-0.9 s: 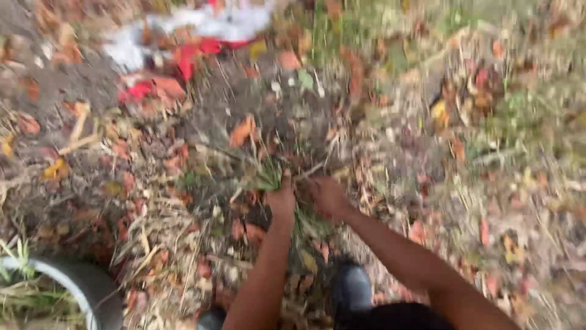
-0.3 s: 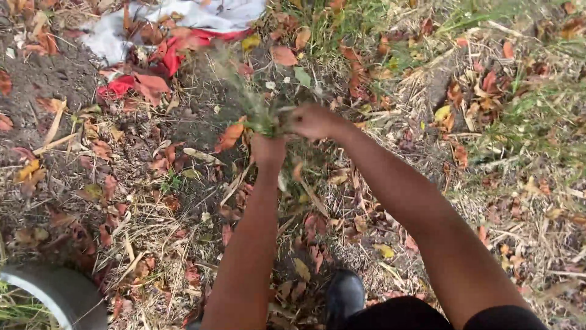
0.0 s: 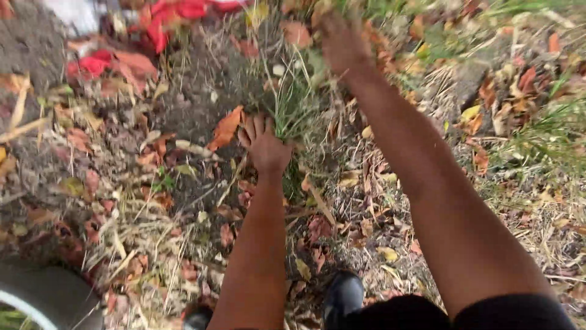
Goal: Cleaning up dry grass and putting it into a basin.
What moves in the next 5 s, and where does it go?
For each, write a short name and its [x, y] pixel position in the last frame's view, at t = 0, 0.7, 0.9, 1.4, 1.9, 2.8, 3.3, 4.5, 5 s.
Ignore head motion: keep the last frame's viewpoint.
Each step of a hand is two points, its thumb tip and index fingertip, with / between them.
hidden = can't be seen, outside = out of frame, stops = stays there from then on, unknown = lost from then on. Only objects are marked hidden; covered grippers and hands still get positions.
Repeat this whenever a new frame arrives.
bunch of green and dry grass: [289, 128] [299, 125] [300, 121] [300, 127] [296, 120] [295, 116] [291, 121] [292, 129] [293, 128]
tuft of long green grass: hidden hidden hidden hidden hidden hidden hidden outside [443, 59]
right hand: [330, 67]/[330, 46] [333, 45]/[338, 55] [326, 39]/[337, 49] [334, 65]/[331, 54] [340, 27]/[346, 25] [348, 42]/[359, 37] outside/[348, 11] outside/[399, 11] [420, 58]/[430, 71]

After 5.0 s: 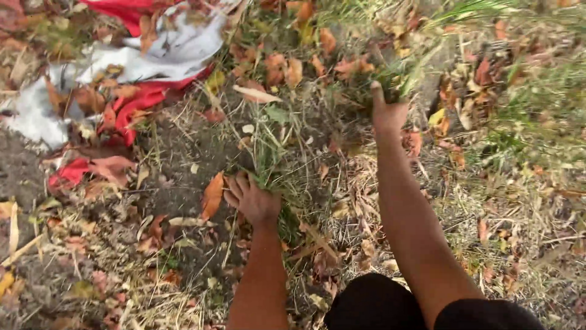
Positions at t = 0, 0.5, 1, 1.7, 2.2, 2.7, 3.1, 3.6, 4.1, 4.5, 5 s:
bunch of green and dry grass: [273, 178] [274, 173] [269, 176] [275, 179] [275, 181] [273, 184] [272, 177] [272, 179] [257, 206] [295, 235] [293, 255]
tuft of long green grass: [392, 82] [384, 74] [358, 38] [366, 20] [342, 22] [387, 22] [276, 27] [328, 95] [378, 145] hidden hidden
left hand: [271, 189]/[250, 172] [276, 188]/[249, 173] [276, 184]/[248, 172] [274, 188]/[251, 174] [271, 187]/[253, 176] [279, 193]/[252, 184] [272, 189]/[251, 174] [273, 190]/[252, 176] [266, 203]/[248, 195] [313, 249]/[275, 231] [231, 265]/[207, 258]
right hand: [371, 87]/[384, 93] [363, 92]/[364, 104] [340, 36]/[346, 37] [361, 26]/[363, 25] [339, 15]/[340, 18] [381, 32]/[379, 41] [283, 50]/[297, 27] [327, 115]/[332, 127] [371, 165]/[385, 154] [313, 264]/[311, 246] [426, 227]/[423, 218]

